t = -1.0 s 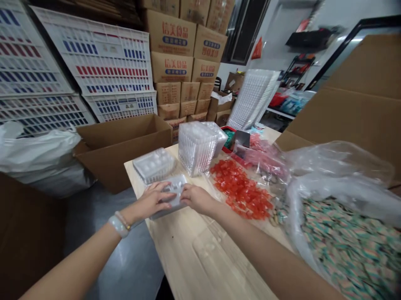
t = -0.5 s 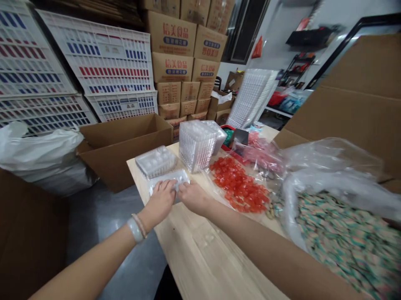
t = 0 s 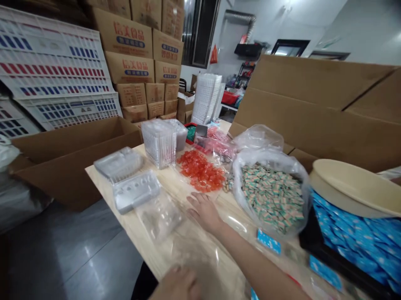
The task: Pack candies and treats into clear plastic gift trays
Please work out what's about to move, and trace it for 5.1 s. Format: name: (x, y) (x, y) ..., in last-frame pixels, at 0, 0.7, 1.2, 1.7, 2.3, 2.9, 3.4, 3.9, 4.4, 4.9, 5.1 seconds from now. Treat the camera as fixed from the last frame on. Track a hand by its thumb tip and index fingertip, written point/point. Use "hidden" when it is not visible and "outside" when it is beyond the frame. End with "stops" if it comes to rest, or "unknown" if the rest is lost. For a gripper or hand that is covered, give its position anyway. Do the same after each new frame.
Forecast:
clear plastic gift tray: (204, 212) (190, 201) (203, 202) (226, 227) stops
clear plastic gift tray: (194, 260) hidden hidden (207, 274) stops
clear plastic gift tray: (160, 218) (159, 217) hidden hidden (177, 208) stops
handful of red wrapped candies: hidden hidden hidden hidden (207, 191) (211, 220) (218, 223) stops
left hand: (184, 275)/(191, 269) (139, 238)/(153, 221) (142, 199)/(145, 192) unknown
right hand: (191, 211)/(188, 200) (163, 191)/(161, 197) (185, 187)/(183, 185) (214, 188)/(209, 185) (221, 213)/(218, 212) (220, 215)/(217, 215) (224, 222)/(221, 221) (224, 222)/(222, 221) (223, 222)/(219, 220) (223, 224)/(219, 222) (224, 225)/(222, 224)

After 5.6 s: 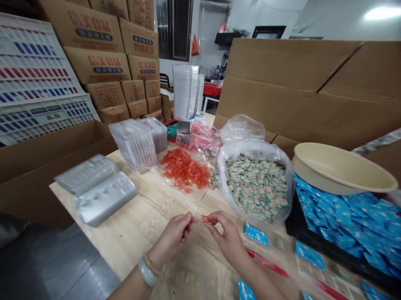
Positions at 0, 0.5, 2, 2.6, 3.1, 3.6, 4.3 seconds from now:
handful of red wrapped candies: (187, 228) (199, 225) (182, 228) (192, 220) (231, 255) outside (205, 214)
left hand: (191, 211)/(191, 224) (198, 223)/(200, 226) (188, 212)/(186, 220) (195, 225)/(194, 217) unknown
right hand: (210, 221)/(209, 222) (203, 230)/(201, 227) (202, 218)/(198, 219) (200, 217)/(197, 210) unknown

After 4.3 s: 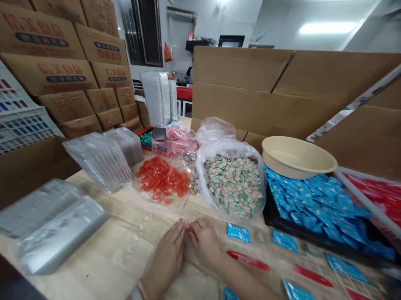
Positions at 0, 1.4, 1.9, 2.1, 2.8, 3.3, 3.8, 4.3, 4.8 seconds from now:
handful of red wrapped candies: (186, 227) (189, 233) (186, 231) (188, 234) (198, 238) (191, 236) stops
red wrapped candy: hidden hidden hidden hidden hidden hidden (169, 202) (170, 202) (206, 238)
left hand: (182, 246)/(189, 226) (201, 243)/(198, 243) (190, 238)/(191, 241) (191, 235)/(194, 240) (186, 228)/(191, 217) (177, 198)/(178, 196) (175, 203)/(176, 199) (177, 202)/(178, 199) (211, 240)/(211, 239)
right hand: (193, 231)/(188, 232) (201, 247)/(199, 241) (196, 235)/(192, 237) (196, 239)/(190, 229) (203, 242)/(202, 227) (187, 192)/(185, 190) (187, 194)/(184, 195) (180, 198)/(177, 199) (212, 238)/(210, 235)

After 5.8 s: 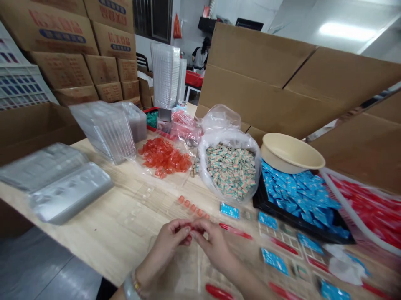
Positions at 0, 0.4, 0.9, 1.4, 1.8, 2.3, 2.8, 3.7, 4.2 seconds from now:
red wrapped candy: (190, 232) (191, 246) (200, 256) (191, 258) stops
few red wrapped candies: hidden hidden hidden hidden hidden (174, 187) (178, 206) (160, 256) (172, 257)
left hand: (192, 228)/(193, 227) (197, 251)/(198, 249) (180, 272)/(185, 257) (160, 242)/(170, 223) (160, 174)/(162, 173) (176, 176)/(177, 180) (183, 200)/(181, 203) (161, 265)/(166, 248) (168, 259)/(167, 262)
right hand: (195, 230)/(192, 229) (193, 245)/(194, 251) (200, 262)/(194, 263) (194, 245)/(187, 228) (170, 173)/(166, 172) (176, 181)/(177, 178) (182, 203)/(179, 208) (181, 258)/(180, 261) (168, 263)/(163, 261)

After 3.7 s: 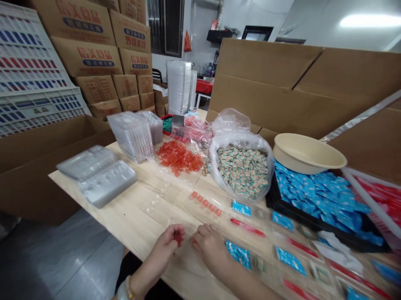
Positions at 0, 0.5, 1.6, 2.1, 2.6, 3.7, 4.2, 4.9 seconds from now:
few red wrapped candies: (178, 238) (188, 238) (193, 241) stops
few red wrapped candies: hidden hidden hidden (177, 173) (182, 188) (177, 219) (175, 223) (171, 226)
left hand: (179, 242)/(183, 229) (186, 235)/(185, 238) (167, 173)/(166, 182) (175, 169)/(176, 169) (171, 188)/(172, 186) (175, 219)/(177, 225) (172, 226)/(176, 223) (169, 225)/(171, 231)
right hand: (196, 242)/(195, 245) (186, 240)/(182, 237) (191, 200)/(188, 191) (180, 175)/(176, 174) (180, 185)/(178, 181) (176, 212)/(176, 215) (176, 219)/(178, 222) (169, 228)/(169, 224)

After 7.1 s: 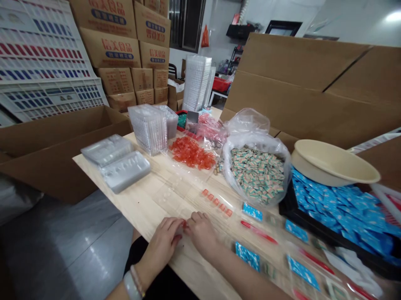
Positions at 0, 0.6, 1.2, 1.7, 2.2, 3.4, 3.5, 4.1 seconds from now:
handful of red wrapped candies: hidden hidden hidden (194, 165) (180, 184) (195, 194) (197, 197) (229, 214)
crumpled white tissue: (356, 268) (356, 268) (356, 268) (356, 268) (356, 268) (356, 268) (356, 268) (277, 204)
left hand: (178, 235)/(187, 223) (177, 236)/(186, 223) (189, 163)/(192, 163) (192, 163)/(196, 163) (181, 178)/(183, 179) (200, 190)/(196, 194) (207, 194)/(201, 197) (242, 210)/(231, 213)
right hand: (188, 228)/(188, 228) (191, 230)/(189, 227) (199, 168)/(194, 166) (202, 164)/(201, 166) (187, 176)/(187, 176) (197, 194)/(191, 193) (210, 198)/(204, 192) (287, 216)/(277, 211)

